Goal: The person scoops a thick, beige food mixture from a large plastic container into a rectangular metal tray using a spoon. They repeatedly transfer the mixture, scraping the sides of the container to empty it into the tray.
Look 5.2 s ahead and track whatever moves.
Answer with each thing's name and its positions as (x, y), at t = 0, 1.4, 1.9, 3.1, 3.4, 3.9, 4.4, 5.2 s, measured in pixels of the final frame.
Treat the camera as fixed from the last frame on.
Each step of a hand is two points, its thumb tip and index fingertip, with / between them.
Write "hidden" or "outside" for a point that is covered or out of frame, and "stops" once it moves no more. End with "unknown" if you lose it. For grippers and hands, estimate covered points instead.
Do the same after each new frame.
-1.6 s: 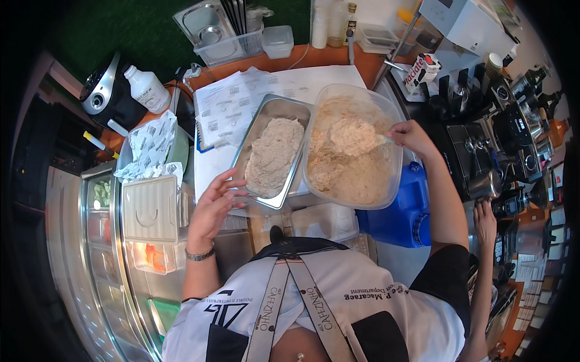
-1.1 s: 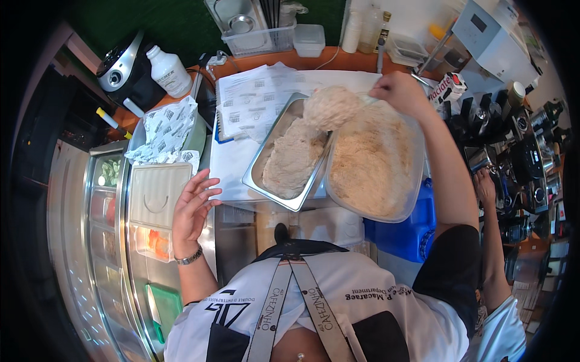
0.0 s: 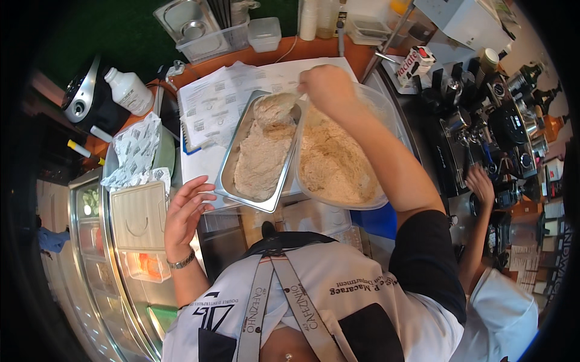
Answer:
pale green spoon: (294, 98) (339, 146) (368, 124) (270, 142) (307, 116) (359, 131) (343, 154) (359, 75)
left hand: (199, 198)/(204, 179) (302, 203)/(294, 174) (208, 215)/(209, 192) (189, 215)/(192, 196) (251, 223)/(262, 212) (310, 206)/(294, 176) (307, 206)/(295, 173) (188, 210)/(187, 187)
right hand: (303, 88)/(306, 87) (344, 142)/(344, 139) (375, 119)/(374, 120) (281, 134)/(284, 131) (327, 108)/(325, 104) (367, 126)/(371, 125) (347, 150)/(350, 149) (369, 68)/(372, 68)

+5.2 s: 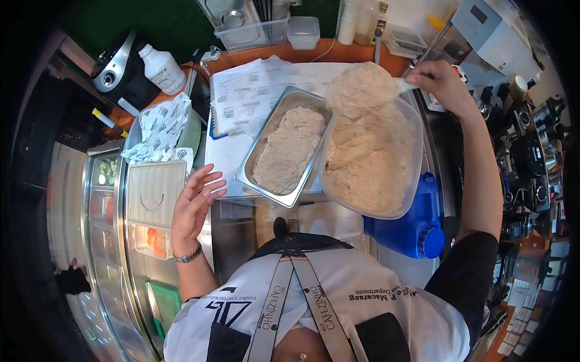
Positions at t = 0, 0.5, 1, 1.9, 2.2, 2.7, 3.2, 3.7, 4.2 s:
pale green spoon: (397, 86) (310, 97) (305, 102) (394, 153) (366, 162) (382, 161) (422, 144) (351, 82) (290, 126)
left hand: (209, 190)/(211, 168) (191, 199)/(192, 178) (200, 195)/(203, 174) (334, 212)/(336, 187) (332, 207)/(338, 189) (309, 209)/(318, 188) (243, 201)/(254, 178) (206, 205)/(215, 179) (193, 209)/(200, 186)
right hand: (408, 81)/(411, 82) (324, 86)/(324, 87) (316, 92)/(315, 92) (402, 146)/(407, 147) (370, 158)/(374, 159) (387, 157)/(388, 157) (429, 139)/(428, 141) (367, 67)/(369, 67) (306, 115)/(306, 114)

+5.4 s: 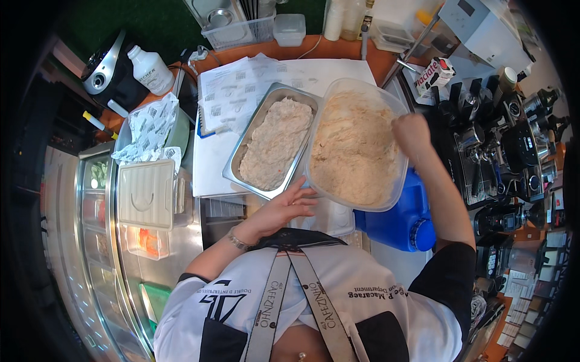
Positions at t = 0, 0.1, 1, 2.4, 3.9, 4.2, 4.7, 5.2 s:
pale green spoon: (388, 136) (379, 150) (374, 154) (286, 110) (266, 125) (333, 93) (359, 136) (354, 157)
left hand: (307, 208)/(304, 178) (314, 208)/(309, 175) (278, 206)/(288, 186) (185, 198)/(192, 180) (201, 195)/(212, 177) (232, 203)/(244, 186) (316, 211)/(309, 179) (314, 206)/(311, 179)
right hand: (399, 130)/(401, 131) (386, 145)/(389, 147) (382, 151)/(383, 153) (299, 98)/(300, 99) (285, 117)/(286, 117) (363, 82)/(366, 78) (363, 130)/(364, 131) (360, 153)/(362, 153)

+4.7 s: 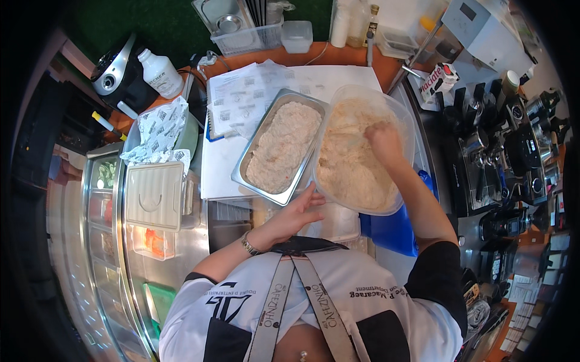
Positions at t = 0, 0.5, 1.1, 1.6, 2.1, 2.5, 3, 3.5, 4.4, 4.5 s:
pale green spoon: (365, 141) (360, 163) (405, 132) (286, 142) (277, 157) (279, 162) (301, 100) (340, 139) (375, 181) (375, 181)
rectangular metal tray: (282, 147) (282, 147) (282, 147) (282, 147) (284, 148) (283, 147) (284, 146) (284, 146) (283, 158) (273, 160)
left hand: (322, 215)/(316, 183) (321, 210)/(318, 184) (238, 205)/(248, 188) (204, 204)/(212, 188) (213, 204)/(220, 192) (213, 198)/(222, 187) (209, 179)/(219, 171) (215, 151)/(222, 141) (258, 147)/(260, 155) (253, 153)/(257, 161)
right hand: (369, 136)/(371, 137) (367, 158)/(368, 159) (414, 128)/(414, 131) (300, 136)/(300, 133) (288, 155)/(286, 153) (291, 154)/(290, 152) (344, 101)/(338, 93) (377, 190)/(379, 188) (300, 186)/(294, 193) (304, 187)/(297, 191)

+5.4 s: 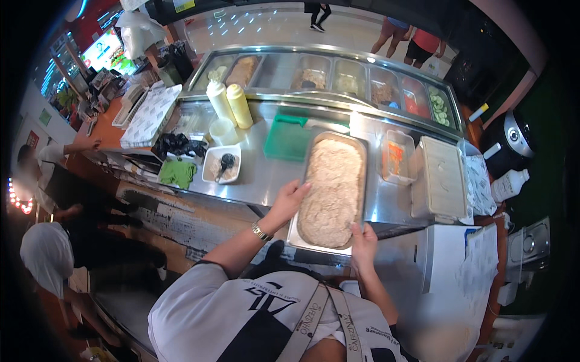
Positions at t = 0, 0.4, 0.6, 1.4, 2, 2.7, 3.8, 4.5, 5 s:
pale green spoon: (423, 359) (423, 359) (423, 359) (423, 359) (423, 359) (423, 359) (434, 324) (463, 345) (472, 323)
rectangular metal tray: (331, 192) (291, 157) (302, 145) hidden hidden hidden hidden (456, 268) (456, 268)
large plastic tub of beige mixture: (444, 339) (444, 339) (444, 339) (444, 339) (444, 339) (438, 351) (449, 312) (483, 306) (505, 304)
empty clear rectangular plastic container: hidden hidden hidden outside outside outside outside (439, 352) (440, 355)
left hand: (307, 185)/(308, 192) (277, 170)/(281, 173) (295, 172)/(300, 175) (390, 253)/(397, 254) (383, 358)/(379, 361) (460, 326)/(455, 323) (468, 277)/(462, 279) (496, 264)/(498, 263) (515, 270)/(516, 264)
right hand: (352, 225)/(351, 226) (324, 162)/(329, 171) (350, 139)/(352, 149) (323, 319)/(327, 323) outside outside (421, 360)/outside (419, 347)/(423, 346) (462, 333)/(467, 336)

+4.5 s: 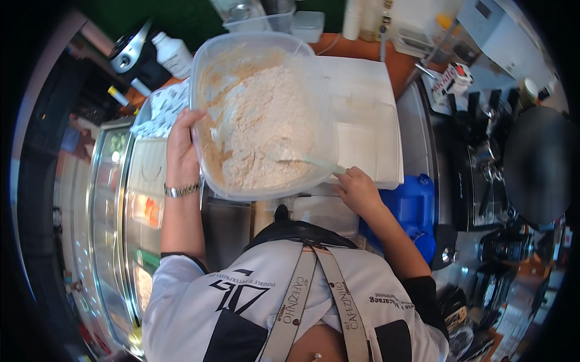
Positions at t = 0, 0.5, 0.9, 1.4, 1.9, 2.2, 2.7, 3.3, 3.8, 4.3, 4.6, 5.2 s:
pale green spoon: (313, 160) (290, 129) (318, 47) (353, 14) (352, 70) outside (338, 18) (341, 8) (348, 26) outside outside (392, 26)
large plastic tub of beige mixture: (263, 116) (240, 80) (257, 47) (339, 48) (316, 43) (320, 47) (319, 48) (330, 48) (330, 46) (339, 49) (342, 52) (337, 48)
left hand: (202, 113)/(205, 104) (206, 73)/(195, 76) (233, 39)/(219, 45) (277, 40)/(260, 44) (260, 50)/(244, 57) (261, 54)/(242, 61) (261, 56)/(239, 64) (261, 54)/(240, 61) (257, 52)/(236, 59) (266, 48)/(247, 50) stops
right hand: (342, 186)/(343, 178) (310, 142)/(318, 128) (359, 66)/(360, 62) (374, 32)/(368, 21) (380, 79)/(382, 80) (360, 29)/(357, 20) (363, 49)/(362, 41) (352, 46)/(347, 31) (358, 62)/(351, 47) (343, 10)/(313, 1) (376, 6)/outside (417, 40)/(394, 24)

